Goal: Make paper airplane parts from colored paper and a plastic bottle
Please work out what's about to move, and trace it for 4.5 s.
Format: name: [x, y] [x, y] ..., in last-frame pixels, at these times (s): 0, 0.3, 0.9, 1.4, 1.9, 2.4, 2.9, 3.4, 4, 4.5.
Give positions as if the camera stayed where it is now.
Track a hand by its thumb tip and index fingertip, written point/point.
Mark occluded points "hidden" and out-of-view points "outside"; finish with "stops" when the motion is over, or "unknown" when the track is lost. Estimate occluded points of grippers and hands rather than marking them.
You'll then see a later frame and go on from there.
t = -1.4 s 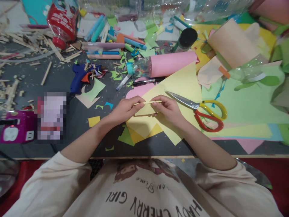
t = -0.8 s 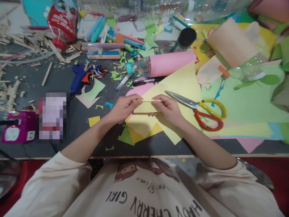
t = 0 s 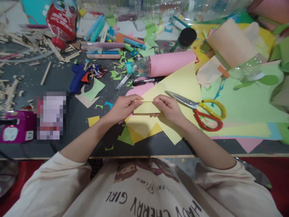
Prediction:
small pale yellow paper (rolled strip): [146, 107] [146, 106] [146, 103] [146, 104] [147, 103] [147, 103] [150, 105] [152, 109] stops
left hand: [145, 101]/[143, 105] [142, 97]/[143, 106] [145, 101]/[145, 101] [147, 102]/[146, 104] [147, 102]/[147, 104] [147, 104]/[146, 103] [147, 111]/[150, 99] [148, 129]/[153, 90] [146, 122]/[151, 94] [152, 128]/[153, 92]
right hand: [153, 100]/[153, 107] [153, 99]/[152, 106] [152, 100]/[149, 101] [151, 101]/[149, 101] [151, 102]/[149, 101] [151, 103]/[150, 102] [152, 101]/[149, 103] [149, 104]/[150, 112] [149, 105]/[155, 119] [145, 111]/[152, 119]

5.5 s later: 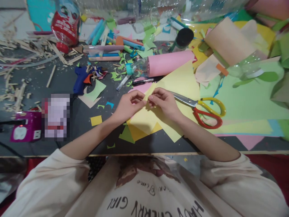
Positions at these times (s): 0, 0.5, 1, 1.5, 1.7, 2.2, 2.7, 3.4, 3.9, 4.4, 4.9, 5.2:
small pale yellow paper (rolled strip): [147, 98] [148, 97] [158, 102] [156, 102] [156, 101] [156, 100] [156, 100] [156, 100] [152, 106] [150, 109] [149, 113] [149, 114]
blue hot glue gun: [81, 75] [81, 75] [81, 75] [81, 74] [78, 69] [121, 96] [121, 98] [122, 99] [121, 98] [120, 97] [116, 94] [109, 85]
left hand: [148, 102]/[144, 101] [151, 103]/[144, 102] [88, 83]/[77, 84] [88, 85]/[74, 77] [87, 87]/[67, 71] [124, 107]/[112, 96] [120, 108]/[113, 97] [120, 108]/[117, 98] [119, 107]/[114, 101] [118, 106]/[113, 95] [116, 103]/[109, 96] [115, 97]/[103, 87]
right hand: [148, 96]/[150, 97] [146, 98]/[151, 102] [155, 102]/[160, 106] [151, 103]/[158, 106] [152, 103]/[159, 105] [154, 101]/[160, 104] [154, 101]/[159, 104] [154, 102]/[159, 105] [151, 108]/[158, 110] [148, 113]/[155, 113] [146, 120]/[155, 117] [145, 121]/[154, 119]

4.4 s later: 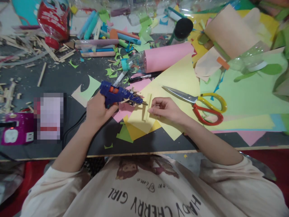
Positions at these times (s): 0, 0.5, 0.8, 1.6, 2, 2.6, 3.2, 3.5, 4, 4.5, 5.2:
small pale yellow paper (rolled strip): [148, 107] [147, 111] [147, 112] [151, 104] [149, 103] [149, 104] [154, 100] [152, 104] [147, 106] stops
blue hot glue gun: [116, 95] [112, 92] [103, 83] [82, 74] stops
left hand: [115, 104]/[110, 93] [113, 102]/[105, 95] [111, 95]/[97, 84] [134, 94]/[138, 90] [138, 103]/[140, 93] [137, 104]/[141, 92] [148, 110]/[146, 102] [148, 110]/[144, 110] [145, 108]/[141, 108] [143, 109]/[143, 109] [147, 109]/[138, 108]
right hand: [145, 111]/[153, 111] [143, 118]/[153, 115] [143, 120]/[152, 117] [148, 105]/[155, 108] [147, 104]/[154, 107] [148, 104]/[154, 107] [150, 103]/[153, 105] [148, 109]/[150, 106] [148, 110]/[150, 107] [147, 109]/[149, 109] [148, 109]/[146, 109]

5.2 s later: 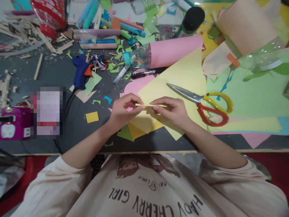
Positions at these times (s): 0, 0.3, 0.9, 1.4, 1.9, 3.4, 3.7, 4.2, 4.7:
small pale yellow paper (rolled strip): [150, 105] [150, 106] [150, 104] [150, 105] [150, 104] [131, 81] stops
left hand: [150, 107]/[141, 106] [151, 110]/[149, 103] [149, 107]/[147, 104] [150, 106]/[147, 104] [149, 106]/[148, 101] [130, 88]/[126, 78] [139, 99]/[141, 88] [143, 103]/[142, 102] [142, 102]/[145, 100]
right hand: [152, 107]/[148, 107] [151, 108]/[149, 108] [152, 108]/[148, 103] [154, 108]/[148, 104] [155, 107]/[148, 103] [145, 110]/[154, 102] [147, 112]/[153, 106] [152, 104]/[154, 101] [154, 102]/[157, 102]

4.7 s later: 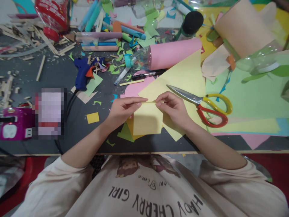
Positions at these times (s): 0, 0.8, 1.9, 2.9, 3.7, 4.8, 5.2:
left hand: [142, 103]/[146, 101] [145, 108]/[150, 108] [145, 106]/[147, 107] [144, 106]/[145, 107] [143, 103]/[145, 102] [146, 107]/[148, 110] [143, 103]/[145, 104]
right hand: [154, 103]/[157, 104] [151, 105]/[149, 106] [151, 108]/[151, 107] [154, 106]/[153, 106] [154, 105]/[152, 105] [149, 110]/[149, 111] [154, 103]/[154, 105]

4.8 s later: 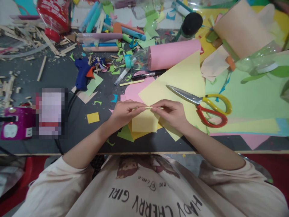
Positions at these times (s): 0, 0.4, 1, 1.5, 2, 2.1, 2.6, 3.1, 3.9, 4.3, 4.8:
left hand: [146, 107]/[148, 110] [143, 103]/[145, 104] [142, 102]/[145, 103] [148, 109]/[148, 111] [144, 103]/[146, 106] [143, 103]/[146, 104] [142, 102]/[145, 101] [141, 101]/[145, 101] [146, 105]/[149, 110] [146, 107]/[148, 107] [146, 107]/[149, 105]
right hand: [149, 110]/[149, 111] [153, 103]/[154, 105] [153, 104]/[154, 104] [149, 109]/[149, 111] [151, 105]/[152, 108] [153, 104]/[153, 106] [157, 101]/[157, 103] [154, 103]/[154, 104] [151, 108]/[152, 110] stops

